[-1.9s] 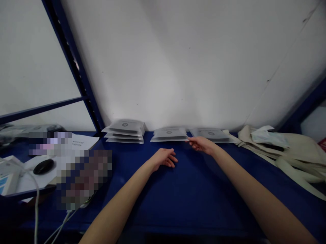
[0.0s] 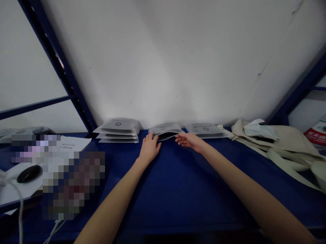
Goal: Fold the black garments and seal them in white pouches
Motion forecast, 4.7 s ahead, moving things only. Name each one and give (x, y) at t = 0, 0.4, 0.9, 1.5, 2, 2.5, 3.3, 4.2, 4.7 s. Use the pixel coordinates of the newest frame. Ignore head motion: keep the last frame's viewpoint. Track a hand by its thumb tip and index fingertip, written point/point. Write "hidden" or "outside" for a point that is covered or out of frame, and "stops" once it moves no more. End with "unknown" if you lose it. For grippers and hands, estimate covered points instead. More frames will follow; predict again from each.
black garment: (166, 136) (163, 136) (163, 137) (164, 138) (164, 141) (170, 155) (175, 165) (161, 157) (161, 160)
left hand: (159, 143)/(159, 138) (159, 142)/(159, 132) (159, 143)/(160, 134) (155, 142)/(157, 134) (157, 144)/(160, 136) (156, 142)/(156, 137) (182, 158)/(174, 160) (143, 147)/(143, 145) (142, 148)/(141, 143)
right hand: (178, 133)/(176, 138) (168, 144)/(164, 142) (165, 144)/(164, 139) (173, 144)/(168, 140) (173, 145)/(166, 142) (185, 154)/(175, 155) (189, 165)/(188, 164) (180, 161)/(177, 155) (171, 158)/(156, 154)

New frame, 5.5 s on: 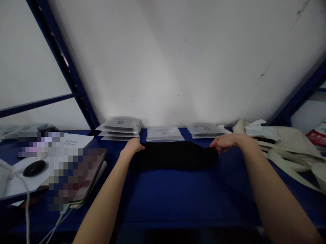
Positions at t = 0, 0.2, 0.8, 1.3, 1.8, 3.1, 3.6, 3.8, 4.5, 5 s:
black garment: (173, 156) (174, 155) (171, 155) (171, 148) (175, 180) (175, 180) (177, 182) (177, 183) (177, 176) (176, 153)
left hand: (143, 148)/(139, 145) (143, 147)/(139, 146) (140, 146)/(140, 147) (143, 130)/(142, 132) (133, 172)/(134, 175) unknown
right hand: (220, 151)/(214, 153) (210, 137)/(211, 140) (179, 145)/(182, 146) (186, 136)/(189, 138) (227, 199)/(222, 193) (217, 224)/(213, 210) (216, 221)/(211, 214) (216, 220)/(211, 212) (218, 206)/(217, 206) (194, 135)/(198, 139)

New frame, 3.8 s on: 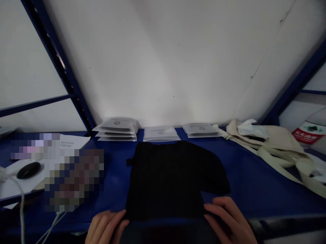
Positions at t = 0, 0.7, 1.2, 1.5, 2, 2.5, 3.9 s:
black garment: (172, 180) (172, 173) (172, 152) (173, 155) (172, 155) (173, 154) (162, 150)
right hand: (208, 213)/(203, 206) (210, 199)/(209, 199) (188, 134)/(192, 138) (195, 142)/(197, 144) (224, 161)/(209, 158) unknown

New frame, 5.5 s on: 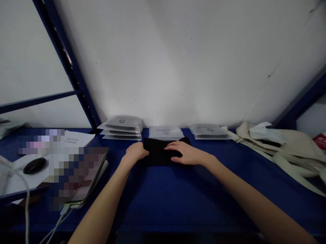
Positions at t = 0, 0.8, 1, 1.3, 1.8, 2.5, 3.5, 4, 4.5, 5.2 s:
black garment: (163, 152) (168, 141) (174, 148) (174, 148) (172, 152) (177, 151) (174, 147) (173, 146) (173, 145) (166, 142)
left hand: (146, 153)/(143, 153) (174, 147)/(176, 146) (187, 164)/(190, 163) (186, 168)/(188, 162) (187, 172)/(185, 167) (177, 162)/(175, 156) (159, 139)/(160, 137) (160, 142)/(160, 136) stops
right hand: (171, 159)/(164, 150) (173, 152)/(169, 148) (180, 143)/(173, 141) (185, 134)/(180, 133) (177, 142)/(174, 142) (180, 143)/(183, 147) (181, 139)/(179, 138) (179, 142)/(174, 138) (181, 137)/(179, 139) (174, 149)/(164, 140)

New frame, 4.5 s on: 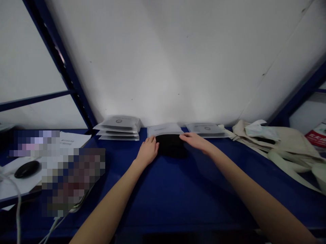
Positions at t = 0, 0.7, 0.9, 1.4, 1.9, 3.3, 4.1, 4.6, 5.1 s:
black garment: (171, 144) (164, 142) (163, 141) (171, 139) (171, 139) hidden (169, 139) stops
left hand: (158, 143)/(157, 139) (158, 143)/(158, 137) (158, 144)/(158, 137) (155, 146)/(157, 137) (154, 147)/(157, 136) (155, 146)/(154, 139) (148, 139)/(151, 138) (151, 141)/(151, 142) (153, 141)/(152, 144)
right hand: (179, 136)/(177, 138) (172, 149)/(162, 140) (171, 146)/(162, 138) (162, 153)/(161, 142) (159, 150)/(160, 141) (165, 143)/(172, 136) (153, 148)/(149, 143) (151, 143)/(149, 148) (153, 142)/(153, 145)

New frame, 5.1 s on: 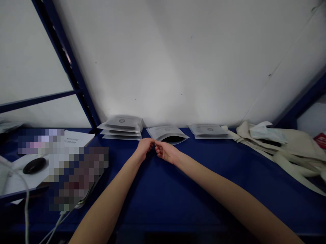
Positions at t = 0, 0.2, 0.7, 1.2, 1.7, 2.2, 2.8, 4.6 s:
translucent white zip pouch: (167, 133) (168, 133) (168, 132) (164, 130) (164, 130) (163, 132) (166, 132) (125, 119)
left hand: (156, 141)/(154, 144) (157, 142)/(155, 144) (154, 140)/(153, 142) (150, 138)/(148, 140) (148, 138)/(146, 139) (148, 137)/(149, 138) (153, 136)/(149, 141) unknown
right hand: (155, 142)/(156, 145) (156, 142)/(157, 144) (162, 139)/(164, 141) (178, 131)/(181, 133) (185, 128)/(187, 131) (180, 131)/(181, 133) (181, 130)/(179, 133) (145, 120)/(143, 122)

